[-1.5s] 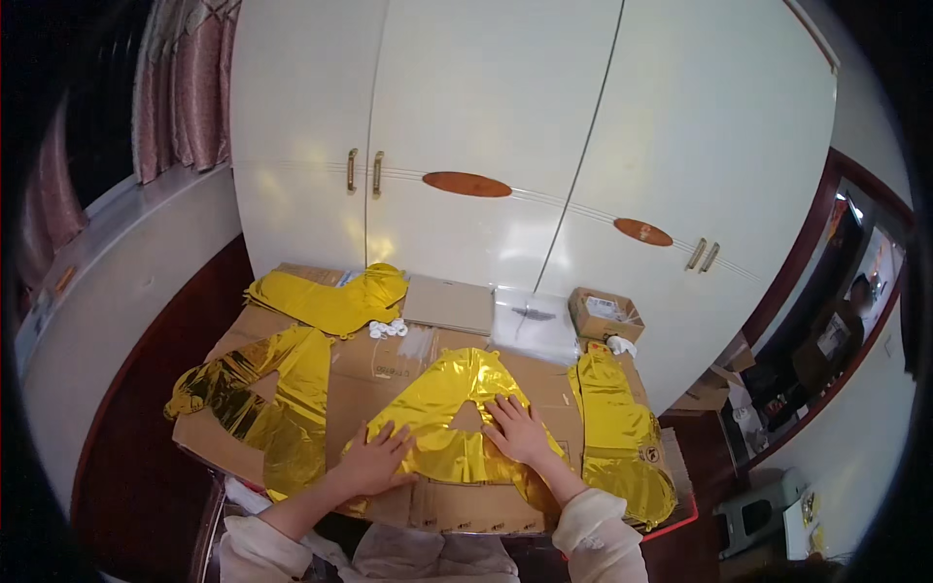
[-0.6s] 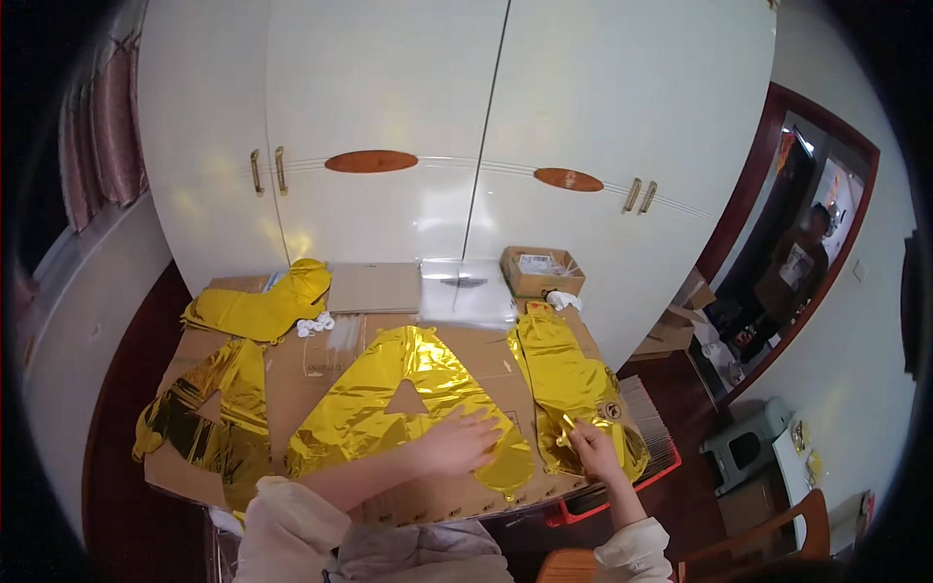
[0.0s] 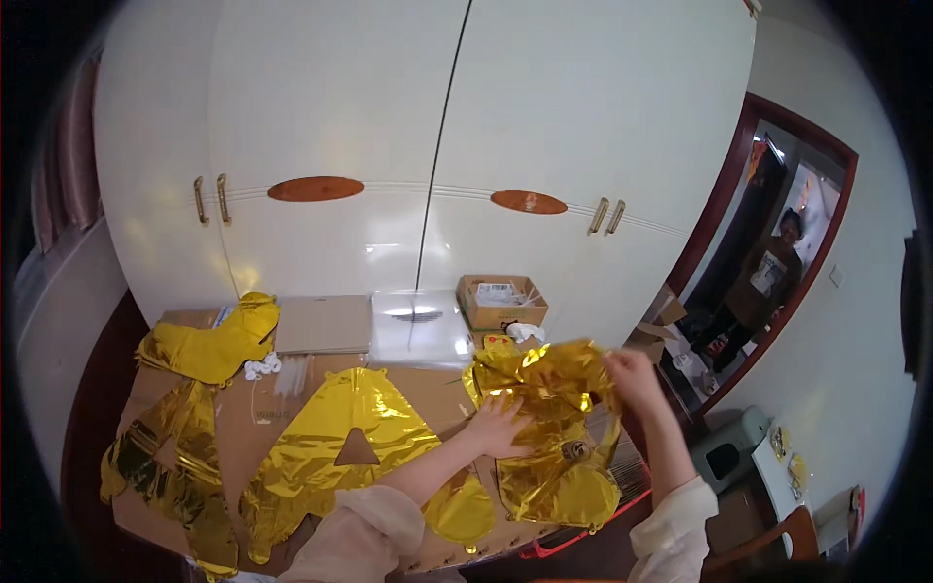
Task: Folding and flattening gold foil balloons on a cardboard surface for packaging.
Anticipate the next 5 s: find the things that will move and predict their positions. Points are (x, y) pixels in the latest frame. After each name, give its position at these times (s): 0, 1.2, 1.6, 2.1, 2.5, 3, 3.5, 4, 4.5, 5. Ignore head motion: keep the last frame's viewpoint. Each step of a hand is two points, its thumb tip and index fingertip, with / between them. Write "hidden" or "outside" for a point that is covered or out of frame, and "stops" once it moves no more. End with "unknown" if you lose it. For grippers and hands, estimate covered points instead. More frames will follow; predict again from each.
gold foil L-shaped balloon: (554, 401) (417, 457) (394, 462) (388, 479) (383, 471) (391, 469) (390, 471) (390, 469) (388, 471) (368, 454)
left hand: (530, 454)/(531, 414) (394, 360)/(387, 349) (352, 456)/(341, 416) (357, 479)/(341, 437) stops
right hand: (605, 357)/(604, 362) (419, 547)/(405, 533) (354, 544)/(356, 530) (419, 495)/(428, 459) (412, 535)/(407, 491) (419, 574)/(400, 558) (419, 575)/(413, 555) (404, 519)/(405, 483) (407, 579)/(358, 525) (373, 568)/(336, 558)

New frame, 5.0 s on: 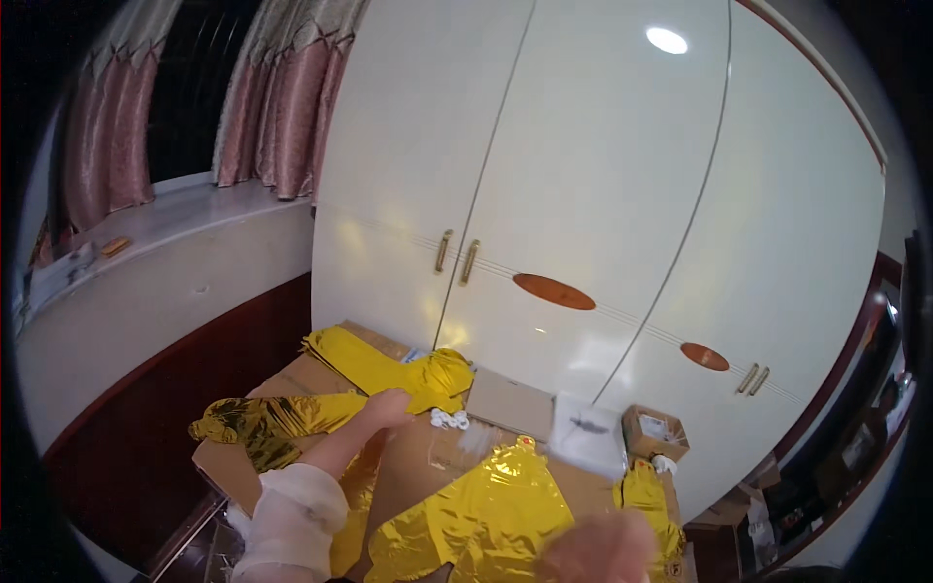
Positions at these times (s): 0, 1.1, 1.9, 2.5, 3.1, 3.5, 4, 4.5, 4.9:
gold foil curved letter balloon: (394, 373) (380, 371) (381, 369) (380, 369) (381, 369) (378, 368) (396, 365) (369, 362) (395, 368)
left hand: (411, 416)/(405, 403) (397, 407)/(399, 403) (389, 391)/(390, 393) (395, 402)/(393, 392) (395, 395)/(390, 396) (395, 397)/(391, 394) (378, 358)/(378, 353) (340, 316)/(340, 308) (401, 321)/(401, 315)
right hand: outside/(593, 580) (418, 403)/(419, 400) (415, 406)/(415, 402) (411, 403)/(417, 399) (417, 398)/(420, 397) (406, 400)/(410, 397) (407, 414)/(427, 385) (404, 407)/(424, 373) (388, 430)/(431, 384)

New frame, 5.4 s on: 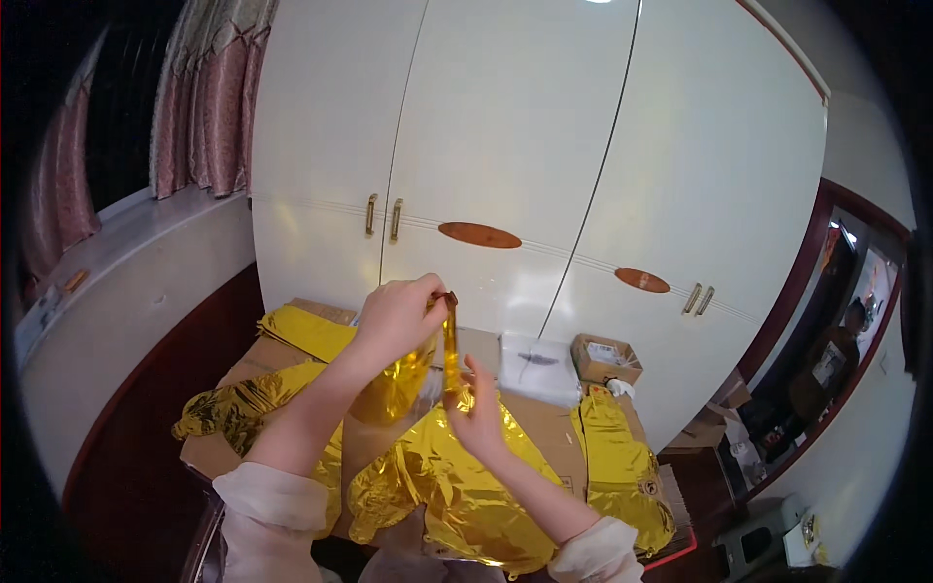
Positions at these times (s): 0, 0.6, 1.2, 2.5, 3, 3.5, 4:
gold foil curved letter balloon: (415, 364) (505, 377) (491, 478) (484, 475) (489, 475) stops
left hand: (441, 301)/(436, 293) (491, 345)/(498, 334) (443, 520)/(449, 514) (453, 380)/(445, 372) (456, 387)/(451, 382) (482, 489)/(489, 452) (484, 485)/(490, 447)
right hand: (440, 396)/(470, 356) (611, 412)/(604, 402) (529, 567)/(522, 553) (533, 578)/(527, 561) (526, 579)/(523, 563) (523, 579)/(522, 564) (524, 570)/(519, 558)

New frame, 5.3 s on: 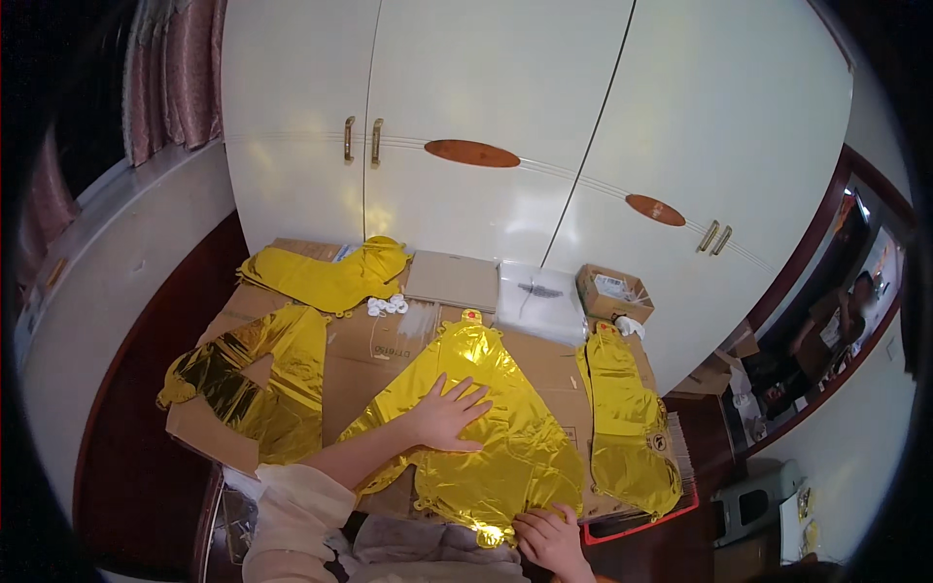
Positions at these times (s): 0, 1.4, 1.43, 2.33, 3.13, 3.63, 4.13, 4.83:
left hand: (479, 448)/(486, 402) (480, 450)/(485, 401) (480, 451)/(485, 402) (477, 450)/(481, 402) (489, 422)/(497, 399) (494, 431)/(500, 390) stops
right hand: (519, 535)/(518, 525) (517, 429)/(511, 407) (517, 428)/(510, 407) (497, 431)/(496, 388) (494, 436)/(496, 381) (541, 477)/(564, 448) (548, 530)/(546, 528) (492, 524)/(498, 515)

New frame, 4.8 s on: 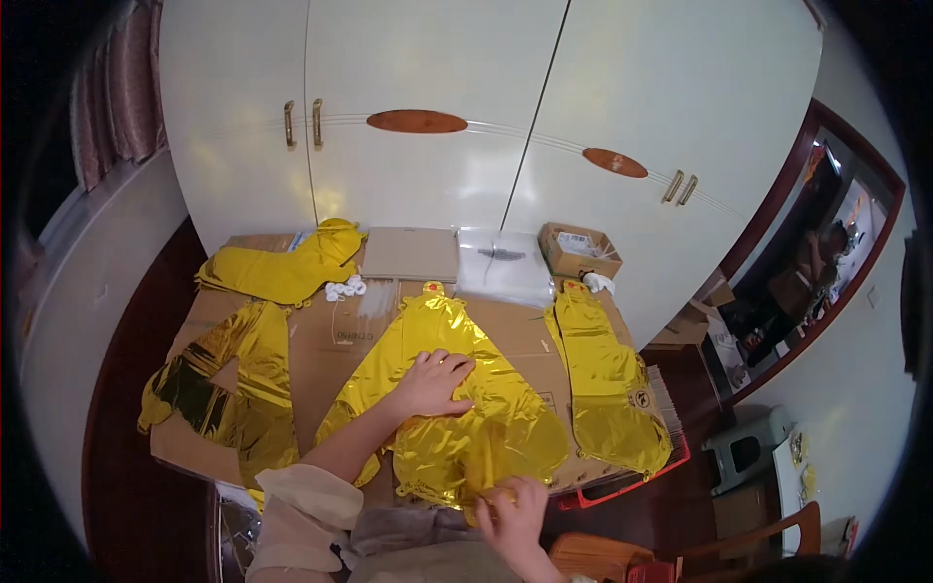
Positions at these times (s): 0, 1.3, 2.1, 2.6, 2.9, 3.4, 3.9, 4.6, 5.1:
left hand: (470, 405)/(471, 363) (473, 405)/(473, 363) (472, 404)/(472, 363) (470, 408)/(471, 363) (467, 428)/(476, 367) (466, 436)/(476, 368) unknown
right hand: (479, 503)/(484, 493) (498, 480)/(493, 454) (482, 492)/(480, 452) (480, 502)/(471, 439) (480, 500)/(470, 438) (536, 501)/(547, 497) (475, 516)/(479, 506) (488, 473)/(489, 452) (484, 478)/(484, 452)

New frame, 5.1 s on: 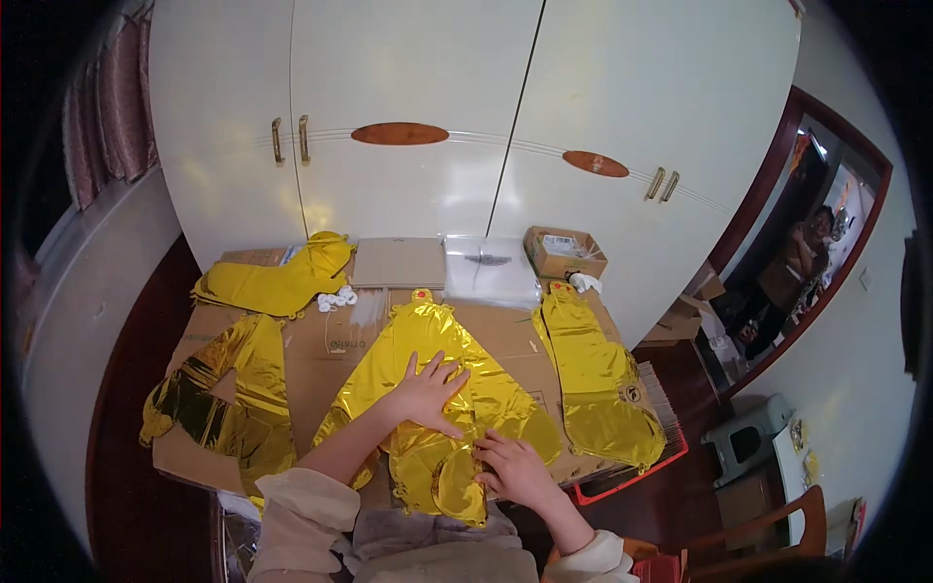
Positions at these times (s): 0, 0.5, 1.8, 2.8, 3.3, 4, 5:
gold foil letter A balloon: (350, 407) (350, 407) (350, 407) (346, 414) (347, 427) stops
gold foil curved letter balloon: (433, 417) (432, 419) (433, 410) (429, 405) (430, 422) (431, 419) (424, 377)
right hand: (478, 478)/(477, 452) (478, 480)/(473, 435) (490, 494)/(483, 480) (503, 448)/(501, 429) (490, 452)/(491, 422) (536, 450)/(550, 418) (474, 413)/(474, 385)

